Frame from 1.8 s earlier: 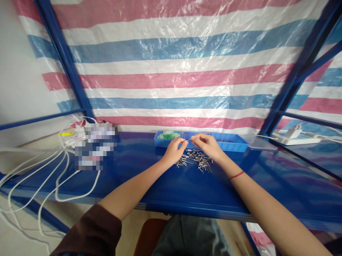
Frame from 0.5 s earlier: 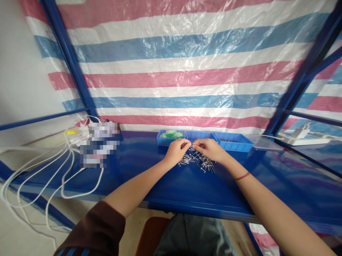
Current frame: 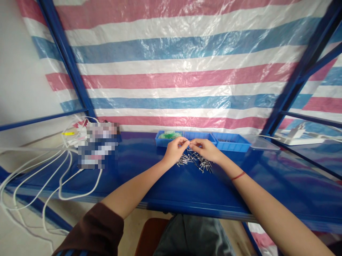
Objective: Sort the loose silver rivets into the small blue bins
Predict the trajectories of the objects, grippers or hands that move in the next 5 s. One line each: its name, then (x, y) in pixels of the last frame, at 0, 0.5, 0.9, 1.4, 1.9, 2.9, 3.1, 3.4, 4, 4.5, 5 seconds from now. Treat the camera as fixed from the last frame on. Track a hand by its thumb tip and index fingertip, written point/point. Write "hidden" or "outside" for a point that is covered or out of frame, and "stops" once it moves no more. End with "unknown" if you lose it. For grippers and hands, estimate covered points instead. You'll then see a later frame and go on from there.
silver rivet: (190, 144) (189, 141) (221, 130) hidden hidden hidden hidden hidden hidden hidden hidden
left hand: (189, 143)/(188, 143) (187, 142)/(188, 143) (198, 160)/(200, 156) (194, 161)/(197, 164) (195, 154)/(197, 156) (190, 141)/(191, 142) (190, 141)/(192, 140) (188, 138)/(189, 139) (191, 155)/(196, 154) (196, 159)/(196, 161) (192, 151)/(193, 153)
right hand: (189, 146)/(188, 148) (191, 141)/(192, 144) (223, 130)/(223, 133) (211, 134)/(212, 132) (199, 141)/(198, 144) (191, 146)/(188, 148) (190, 146)/(189, 147) (194, 139)/(194, 140) (224, 133)/(226, 133) (206, 136)/(206, 135) (199, 145)/(196, 148)

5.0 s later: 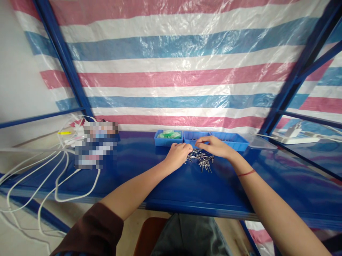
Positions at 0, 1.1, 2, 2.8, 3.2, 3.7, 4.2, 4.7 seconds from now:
silver rivet: hidden hidden hidden (191, 147) (189, 145) (190, 143) (196, 136) hidden
left hand: (191, 151)/(191, 152) (189, 142)/(189, 142) (194, 160)/(194, 156) (189, 146)/(191, 148) (188, 142)/(188, 140) (188, 141)/(187, 140) (189, 146)/(189, 144) (194, 159)/(194, 160)
right hand: (197, 145)/(195, 147) (192, 146)/(192, 147) (227, 134)/(229, 135) (196, 145)/(195, 147) (189, 148)/(189, 152) (190, 145)/(189, 147) (200, 134)/(201, 138) (227, 130)/(230, 128)

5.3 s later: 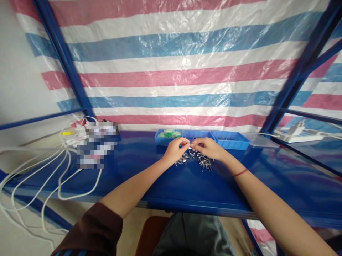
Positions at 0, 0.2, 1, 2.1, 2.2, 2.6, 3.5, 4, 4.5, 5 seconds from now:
silver rivet: (190, 145) (190, 144) (190, 138) hidden hidden hidden hidden hidden hidden hidden
silver rivet: hidden hidden hidden hidden hidden hidden hidden (193, 144) (190, 137) (191, 138)
left hand: (189, 145)/(190, 142) (189, 142)/(188, 137) (187, 138)/(188, 137) (194, 159)/(197, 156) (194, 159)/(196, 157) (194, 159)/(194, 159) (193, 156)/(193, 157) (194, 145)/(193, 145) (189, 138)/(188, 141) (192, 142)/(193, 142)
right hand: (191, 146)/(191, 149) (191, 145)/(191, 149) (192, 141)/(192, 141) (221, 133)/(227, 128) (220, 132)/(224, 126) (208, 134)/(208, 128) (197, 142)/(195, 139) (190, 147)/(189, 151) (192, 138)/(191, 138) (192, 138)/(192, 138)

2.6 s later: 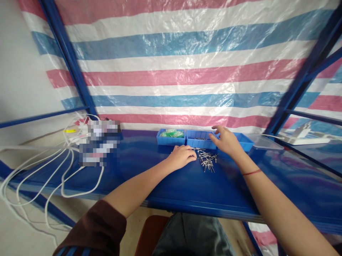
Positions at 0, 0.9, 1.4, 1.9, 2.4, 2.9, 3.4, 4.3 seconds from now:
silver rivet: hidden hidden (195, 144) (192, 137) (194, 138) (193, 137) (205, 128) hidden
left hand: (196, 159)/(196, 159) (195, 156)/(195, 157) (196, 145)/(196, 145) (191, 138)/(191, 141) (194, 142)/(195, 142) (191, 137)/(190, 137) (193, 144)/(193, 145) (195, 152)/(195, 153)
right hand: (210, 134)/(211, 128) (199, 142)/(197, 140) (193, 147)/(192, 151) (195, 138)/(193, 138) (194, 138)/(195, 138) (195, 138)/(193, 139) (206, 131)/(204, 135) (204, 137)/(202, 136)

